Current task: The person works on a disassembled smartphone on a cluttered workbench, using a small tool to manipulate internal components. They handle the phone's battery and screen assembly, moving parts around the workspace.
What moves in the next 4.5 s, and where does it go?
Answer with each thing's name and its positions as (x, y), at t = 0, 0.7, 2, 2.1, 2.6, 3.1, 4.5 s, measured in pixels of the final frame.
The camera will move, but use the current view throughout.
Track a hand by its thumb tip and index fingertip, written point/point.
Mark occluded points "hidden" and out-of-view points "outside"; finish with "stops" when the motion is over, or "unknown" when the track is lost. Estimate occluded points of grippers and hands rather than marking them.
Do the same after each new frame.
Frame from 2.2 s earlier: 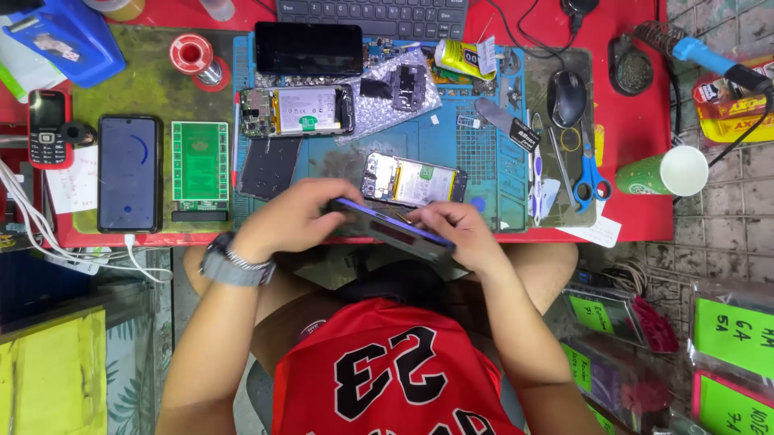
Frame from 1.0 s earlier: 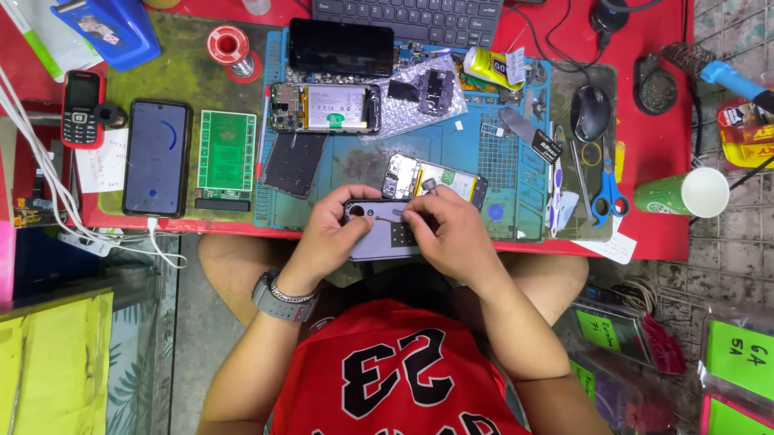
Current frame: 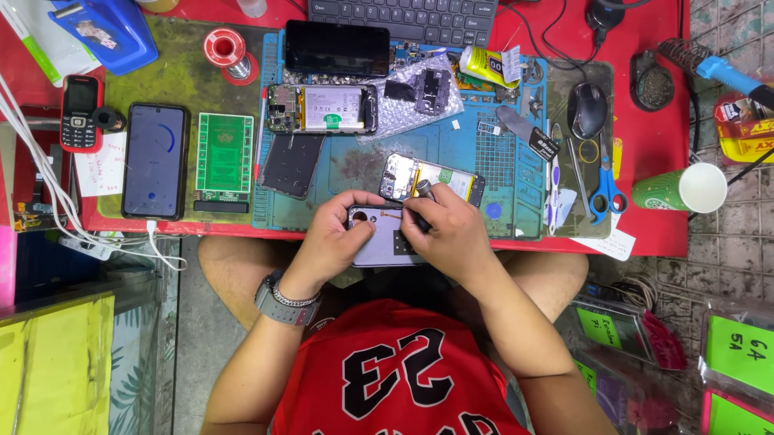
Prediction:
purple phone back cover: (392, 237) (392, 236) (399, 248) (396, 249) (401, 235) (420, 223) (451, 165)
small grey screwdriver: (422, 202) (419, 199) hidden hidden hidden hidden (316, 157)
left hand: (371, 227)/(384, 201) (373, 227)/(388, 201) (393, 221)/(395, 207) (392, 221)/(391, 207) (398, 203)/(394, 196) (385, 171)/(393, 166) (347, 152)/(341, 132)
right hand: (405, 210)/(408, 209) (403, 210)/(406, 209) (444, 223)/(441, 220) (443, 225)/(439, 223) (448, 218)/(444, 216) (475, 208)/(471, 205) (506, 173)/(502, 171)

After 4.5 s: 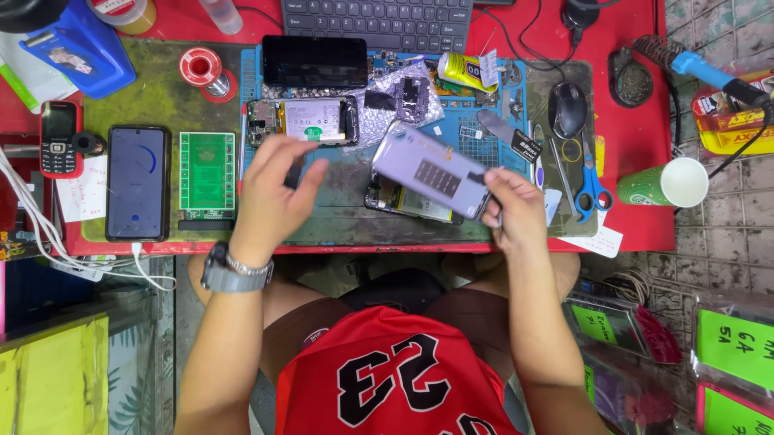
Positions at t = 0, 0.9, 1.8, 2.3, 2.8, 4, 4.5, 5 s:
purple phone back cover: (433, 170) (414, 94) stops
opened smartphone with exposed battery: (415, 201) (415, 201) (427, 191) stops
small grey screwdriver: (296, 170) (340, 223) hidden hidden hidden hidden hidden (572, 181)
left hand: (327, 164)/(320, 145) (351, 216)/(347, 208) (392, 189)/(386, 189) (390, 174)/(389, 171) (389, 176)/(390, 170) (395, 172)/(394, 168) (388, 194)/(381, 195) (384, 194)/(380, 190)
right hand: (489, 175)/(485, 173) (468, 113)/(469, 117) (435, 224)/(461, 177) (435, 223)/(461, 178) (433, 223)/(460, 177) (434, 224)/(460, 178) (434, 223)/(461, 177) (564, 194)/(567, 179)

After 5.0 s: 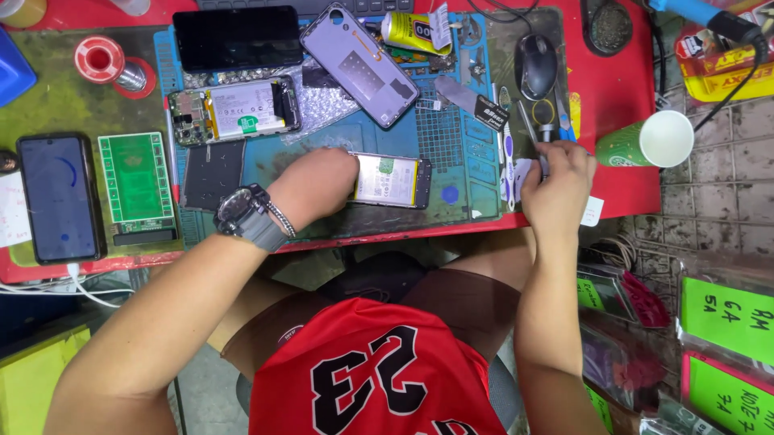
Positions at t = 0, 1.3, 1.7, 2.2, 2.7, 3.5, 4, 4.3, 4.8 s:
opened smartphone with exposed battery: (381, 180) (338, 191) (339, 192) (331, 196) (328, 196) stops
small grey screwdriver: (544, 151) (535, 169) stops
bubble wrap pouch: hidden hidden hidden outside outside outside (312, 256) (303, 309) (422, 239)
left hand: (343, 186)/(339, 182) (310, 205)/(313, 202) (323, 204)/(319, 202) (323, 236)/(317, 200) (327, 224)/(315, 203) outside (277, 229)/(290, 211) (293, 255)/(319, 250) (272, 267)/(271, 247)
right hand: (537, 166)/(539, 150) (368, 216)/(376, 184) (365, 216)/(376, 186) (366, 216)/(373, 192) (362, 214)/(365, 192) (356, 216)/(361, 192) (359, 260)/(351, 216) (315, 338)/(319, 285) (532, 211)/(539, 187)

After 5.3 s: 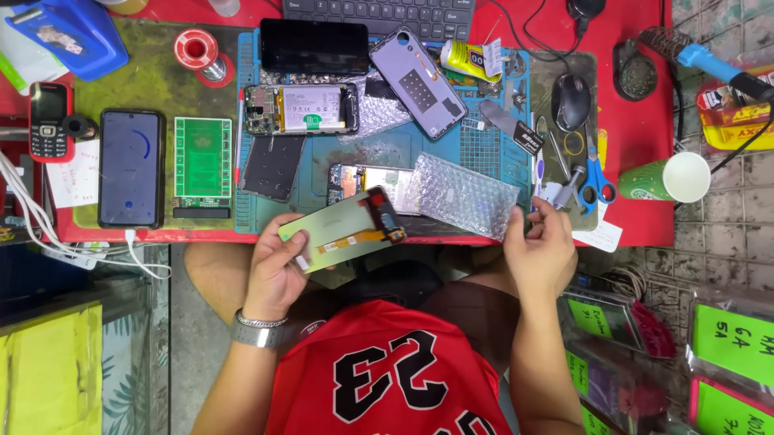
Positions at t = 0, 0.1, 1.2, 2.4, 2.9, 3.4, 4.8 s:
opened smartphone with exposed battery: (377, 185) (377, 185) (380, 190) (351, 207) (343, 206) (338, 207) (341, 201)
bubble wrap pouch: (467, 197) (431, 204) stops
replacement screen with orange flex cable: (342, 230) (365, 233) (462, 199) (451, 203) stops
left hand: (301, 237)/(299, 218) (318, 235)/(317, 217) (367, 203)/(369, 165) (331, 232)/(330, 193) (326, 236)/(321, 218) (334, 244)/(331, 221) (329, 249)/(328, 227)
right hand: (517, 211)/(534, 203) (462, 242)/(482, 208) (452, 230)/(460, 176) (440, 237)/(437, 181) (361, 217)/(356, 213) (353, 214)/(348, 210) (343, 225)/(338, 216)

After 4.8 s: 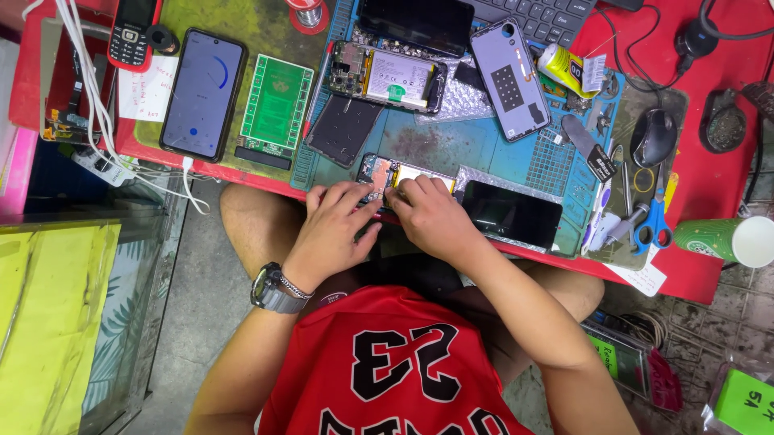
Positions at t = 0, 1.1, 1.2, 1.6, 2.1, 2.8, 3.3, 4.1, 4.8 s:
left hand: (377, 227)/(381, 205) (375, 225)/(379, 201) (378, 222)/(382, 197) (385, 208)/(381, 197) (390, 206)/(382, 194) (391, 203)/(383, 192) (389, 200)/(385, 190) (381, 226)/(382, 194) (386, 221)/(382, 192)
right hand: (395, 206)/(391, 195) (394, 217)/(390, 191) (421, 232)/(416, 179) (486, 241)/(491, 177) (486, 234)/(493, 175) (484, 238)/(495, 173) (481, 238)/(494, 173) (394, 210)/(391, 215) (389, 207)/(405, 200)

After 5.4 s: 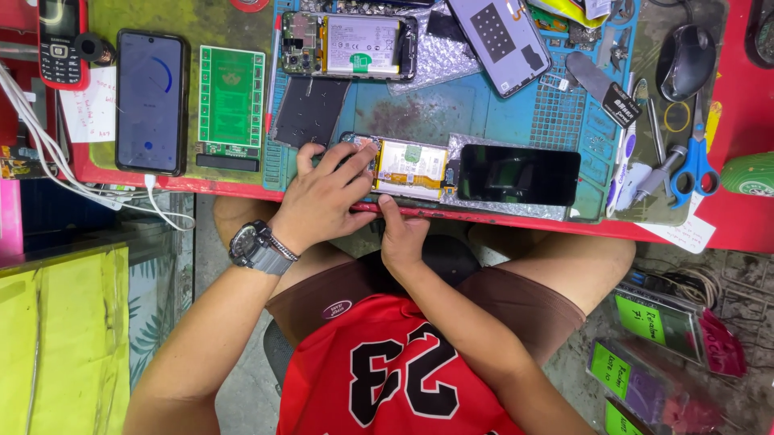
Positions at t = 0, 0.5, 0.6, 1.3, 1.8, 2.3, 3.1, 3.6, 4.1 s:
small grey screwdriver: (658, 175) (658, 175) (658, 175) (658, 175) (658, 175) (673, 160) (425, 240) (420, 230) (420, 229)
left hand: (379, 210)/(367, 181) (380, 208)/(366, 181) (380, 210)/(365, 181) (379, 207)/(365, 182) (389, 211)/(368, 183) (384, 209)/(368, 181) (393, 204)/(365, 185) stops
right hand: (377, 195)/(398, 181) (375, 194)/(396, 181) (376, 195)/(396, 181) (380, 192)/(393, 185) (410, 267)/(410, 263) (659, 166)/(671, 180) (416, 240)/(422, 241) (412, 227)/(419, 231) (411, 226)/(418, 229)

